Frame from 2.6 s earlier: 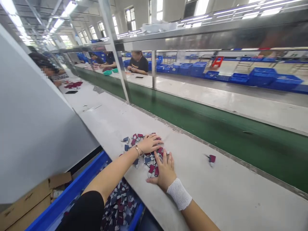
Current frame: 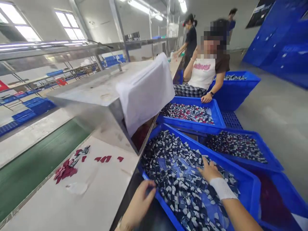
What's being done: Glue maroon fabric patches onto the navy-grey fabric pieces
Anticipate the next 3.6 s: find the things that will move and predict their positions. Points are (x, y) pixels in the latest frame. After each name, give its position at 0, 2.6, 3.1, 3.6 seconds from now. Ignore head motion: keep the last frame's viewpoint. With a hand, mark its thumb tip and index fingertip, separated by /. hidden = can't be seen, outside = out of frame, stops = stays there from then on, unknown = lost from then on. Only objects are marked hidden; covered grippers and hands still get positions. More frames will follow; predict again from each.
left hand: (153, 186)/(154, 183) (159, 149)/(157, 145) unknown
right hand: (199, 167)/(202, 162) (162, 144)/(164, 143) (162, 146)/(162, 144) (162, 144)/(161, 144)

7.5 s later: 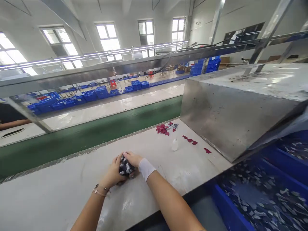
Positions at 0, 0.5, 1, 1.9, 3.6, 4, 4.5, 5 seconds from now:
handful of navy-grey fabric pieces: hidden hidden hidden hidden (286, 194) (280, 190) (289, 200) (282, 201)
left hand: (123, 178)/(123, 154) (206, 174)/(207, 166) (290, 199)/(284, 191) outside (299, 188)/(275, 171) (281, 181)/(274, 172) (285, 192)/(284, 187) (285, 213)/(289, 189)
right hand: (120, 157)/(121, 156) (204, 165)/(198, 163) outside outside unknown

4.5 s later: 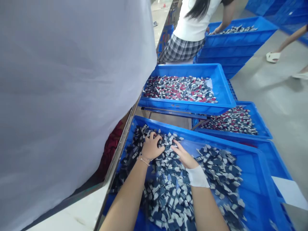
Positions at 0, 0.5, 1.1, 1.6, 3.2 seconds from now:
handful of navy-grey fabric pieces: (167, 149) (164, 154) (171, 156) outside hidden
left hand: (163, 146)/(162, 140) (168, 167)/(163, 141) (171, 172)/(172, 143) outside unknown
right hand: (171, 144)/(171, 140) (163, 142)/(162, 138) (167, 148)/(165, 144) outside/(124, 221) unknown

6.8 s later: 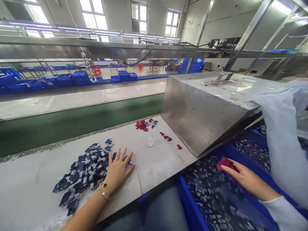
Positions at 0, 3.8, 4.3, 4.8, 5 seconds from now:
handful of maroon fabric patches: (226, 166) hidden (150, 147) (159, 151) (159, 151)

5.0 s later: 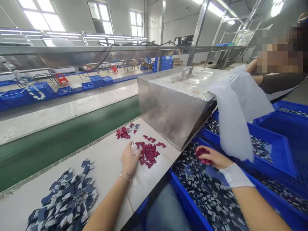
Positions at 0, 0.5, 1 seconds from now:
handful of maroon fabric patches: (204, 155) (145, 151) (141, 152)
small white glue bottle: (134, 149) (126, 169) hidden
left hand: (139, 149)/(132, 143) (120, 182)/(120, 165) (96, 173)/(94, 165)
right hand: (193, 151)/(192, 152) (141, 153)/(141, 147) (135, 157)/(136, 146)

